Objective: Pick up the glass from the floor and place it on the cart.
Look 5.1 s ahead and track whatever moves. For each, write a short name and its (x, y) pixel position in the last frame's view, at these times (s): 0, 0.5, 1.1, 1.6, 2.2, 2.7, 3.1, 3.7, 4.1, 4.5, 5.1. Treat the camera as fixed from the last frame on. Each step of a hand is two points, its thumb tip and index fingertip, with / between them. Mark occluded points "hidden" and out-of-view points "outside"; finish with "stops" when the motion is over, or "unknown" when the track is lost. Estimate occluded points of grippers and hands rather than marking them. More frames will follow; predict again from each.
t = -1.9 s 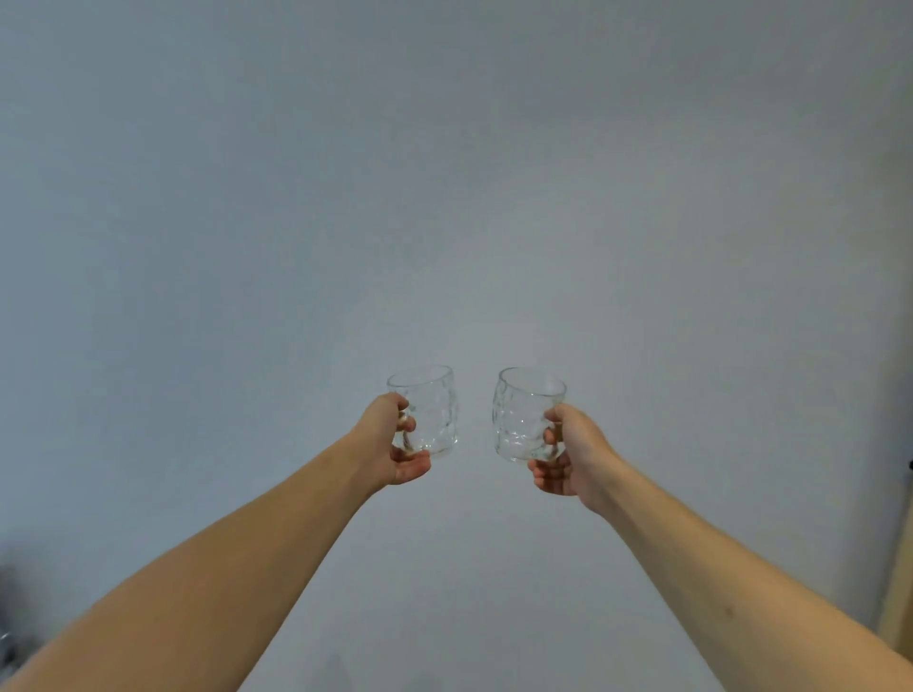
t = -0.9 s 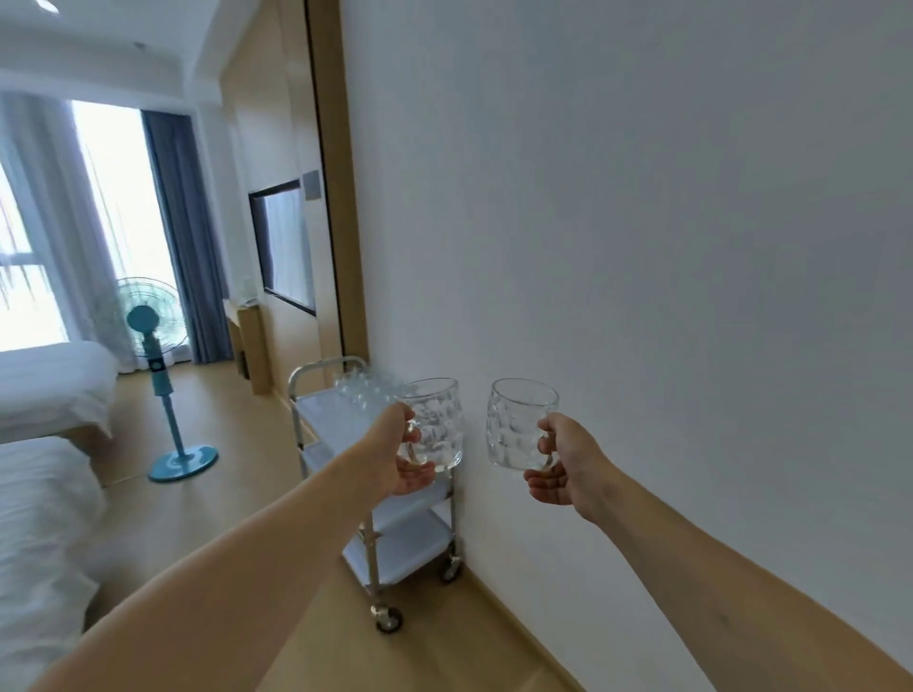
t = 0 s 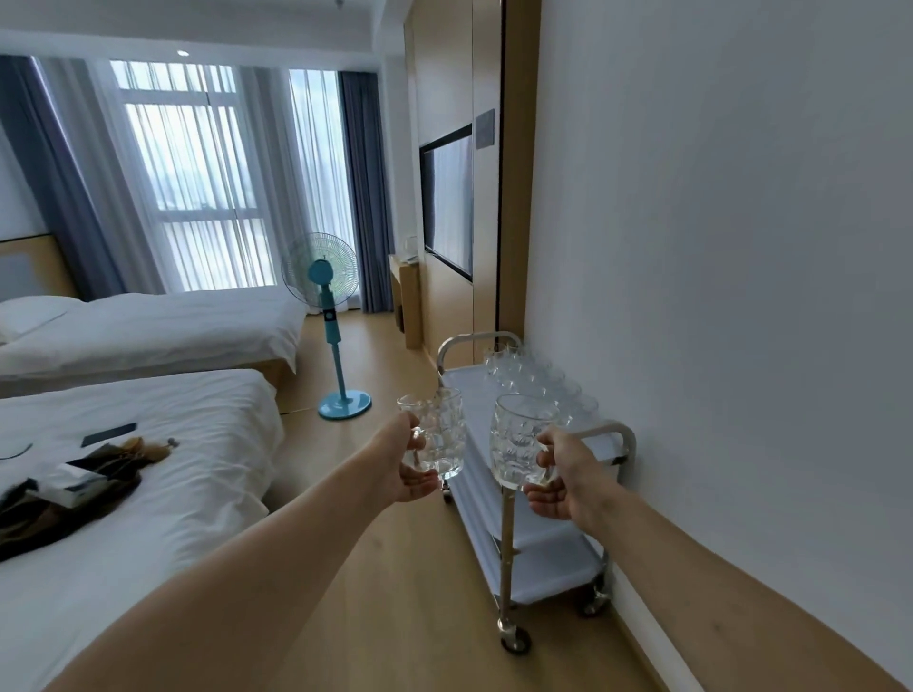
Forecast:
clear dimpled glass mug: (435, 435) (379, 405) (398, 396) (445, 388) (473, 383) (493, 388) (514, 390) (533, 396) stops
clear dimpled glass mug: (524, 441) (440, 416) (446, 404) (490, 406) (497, 408) (505, 411) (525, 414) (550, 412) (555, 411) (554, 411) hidden
left hand: (420, 429)/(428, 449) (365, 398)/(370, 413) (390, 387)/(394, 400) (442, 381)/(441, 392) (472, 380)/(465, 386) (490, 392)/(484, 398) (506, 400)/(502, 407) (527, 411)/(529, 415) (536, 415)/(535, 422) (537, 410)/(532, 412) (514, 361)/(528, 361)
right hand: (540, 439)/(540, 462) (449, 417)/(445, 431) (450, 405)/(445, 415) (492, 408)/(485, 416) (498, 411)/(491, 418) (504, 420)/(494, 423) (516, 429)/(507, 430) (536, 426)/(530, 431) (542, 424)/(536, 426) (539, 419)/(544, 432) (511, 377)/(536, 382)

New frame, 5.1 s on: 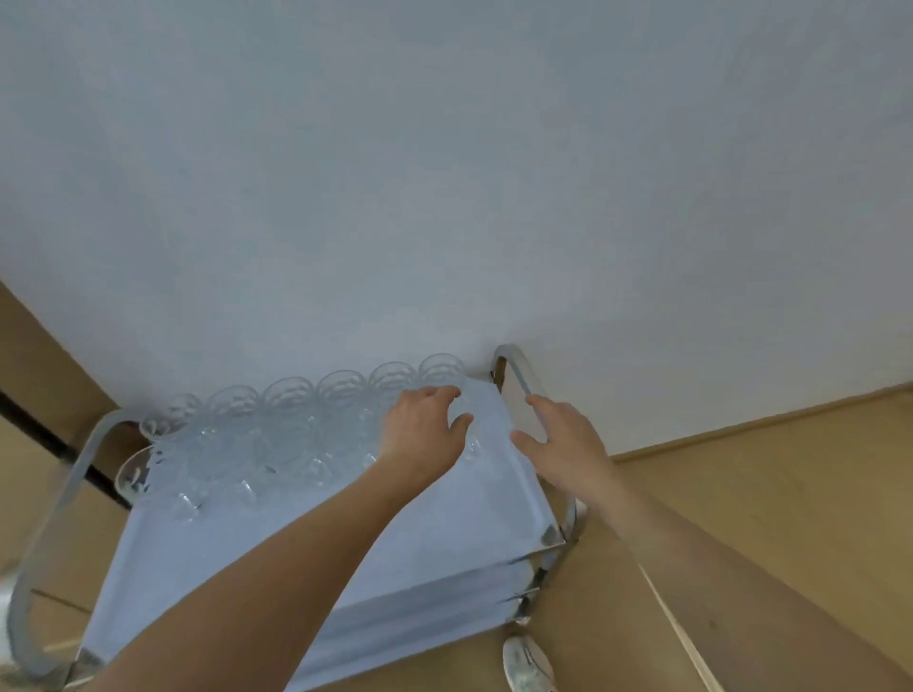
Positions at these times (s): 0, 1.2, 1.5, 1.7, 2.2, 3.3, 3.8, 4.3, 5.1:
left hand: (467, 408)/(454, 386) outside outside outside outside outside outside outside outside
right hand: (513, 428)/(528, 394) outside outside outside outside outside outside outside outside

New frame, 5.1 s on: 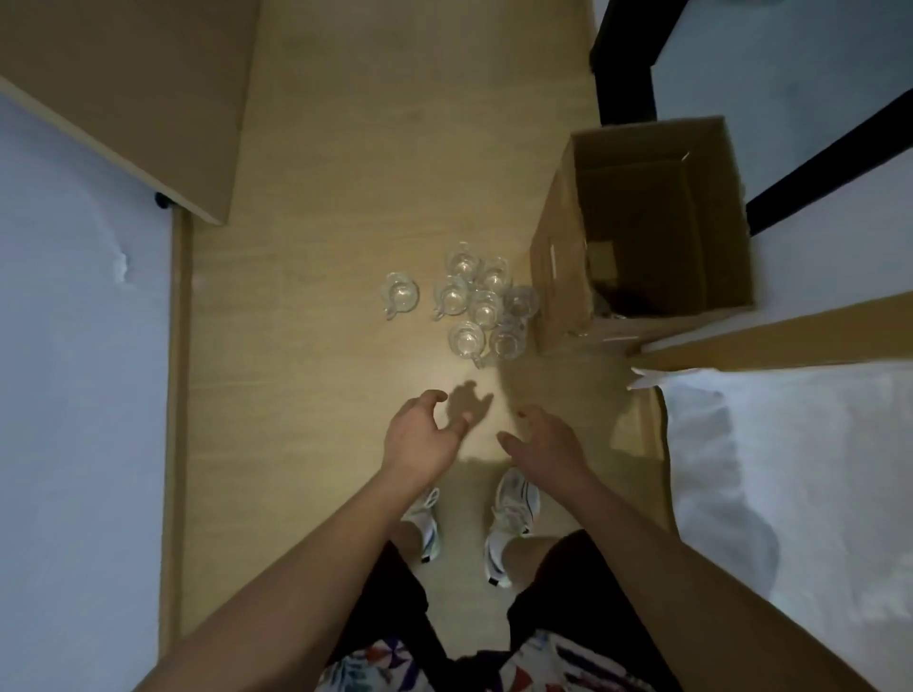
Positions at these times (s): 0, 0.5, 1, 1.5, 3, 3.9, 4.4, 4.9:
clear dimpled glass mug: (466, 340) (466, 340) (468, 341) (443, 360) hidden hidden hidden hidden
clear dimpled glass mug: (506, 341) (506, 341) (511, 345) (506, 368) hidden hidden hidden hidden
left hand: (469, 413)/(446, 397) (476, 372)/(474, 372) (481, 360)/(484, 363) (453, 362)/(452, 371) unknown
right hand: (496, 434)/(516, 414) (482, 378)/(481, 381) (481, 358)/(479, 358) (496, 369)/(496, 384) unknown

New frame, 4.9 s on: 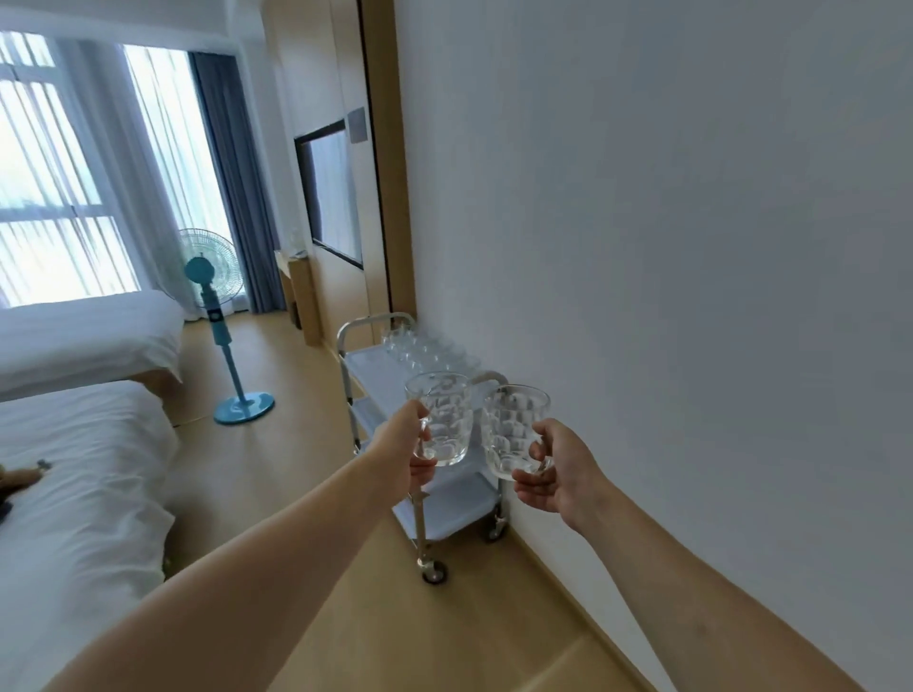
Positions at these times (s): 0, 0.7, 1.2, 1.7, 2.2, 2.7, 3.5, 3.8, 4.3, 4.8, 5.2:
clear dimpled glass mug: (441, 418) (359, 393) (303, 347) (294, 342) (312, 324) (332, 325) (356, 338) (364, 340) (374, 341) (369, 334) (369, 334)
clear dimpled glass mug: (515, 429) (418, 395) (352, 349) (334, 342) (345, 327) (355, 328) (361, 333) (366, 337) (375, 336) stops
left hand: (429, 418)/(433, 439) (351, 389)/(356, 403) (295, 342)/(298, 352) (288, 336)/(288, 345) (309, 318)/(310, 325) (330, 319)/(328, 325) (348, 340)/(350, 343) (354, 345)/(355, 347) (363, 345)/(360, 352) (360, 336)/(359, 338) (374, 329)/(380, 326)
right hand: (534, 430)/(536, 458) (431, 390)/(432, 405) (361, 347)/(360, 358) (341, 342)/(338, 349) (350, 328)/(347, 334) (360, 330)/(357, 333) (363, 342)/(355, 344) (363, 349)/(357, 350) (368, 347)/(363, 352) (368, 343)/(368, 349) (377, 336)/(385, 344)

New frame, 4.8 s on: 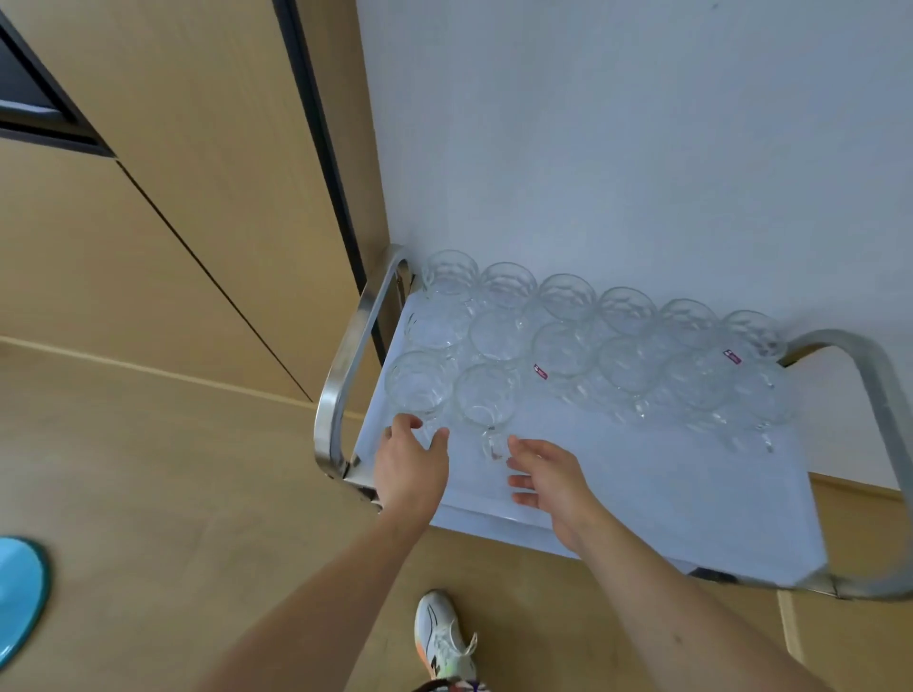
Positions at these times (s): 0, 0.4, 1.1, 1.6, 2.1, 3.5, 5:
left hand: (440, 425)/(417, 420) (609, 427)/(589, 396) outside outside outside outside outside
right hand: (510, 437)/(509, 448) (661, 451)/(660, 443) outside outside outside outside outside

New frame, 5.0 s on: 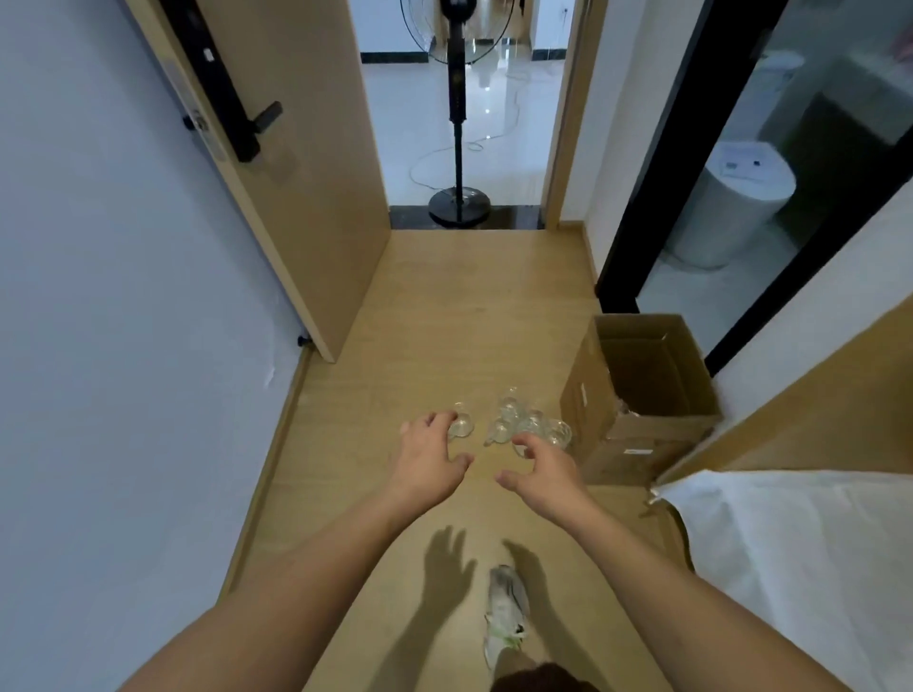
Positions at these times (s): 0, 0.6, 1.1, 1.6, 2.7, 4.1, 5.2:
clear dimpled glass mug: (461, 421) (461, 421) (461, 421) (461, 419) (410, 219) (32, 156) hidden
clear dimpled glass mug: (501, 427) (501, 427) (501, 427) (501, 427) (473, 218) (158, 110) hidden
left hand: (470, 452)/(452, 413) (458, 375)/(440, 364) (450, 411)/(437, 405) (459, 433)/(451, 429) (408, 209)/(413, 212) (25, 166)/(54, 179) unknown
right hand: (492, 473)/(510, 441) (499, 397)/(512, 391) (477, 428)/(488, 432) (472, 438)/(479, 436) (456, 205)/(461, 213) (186, 103)/(231, 119) unknown

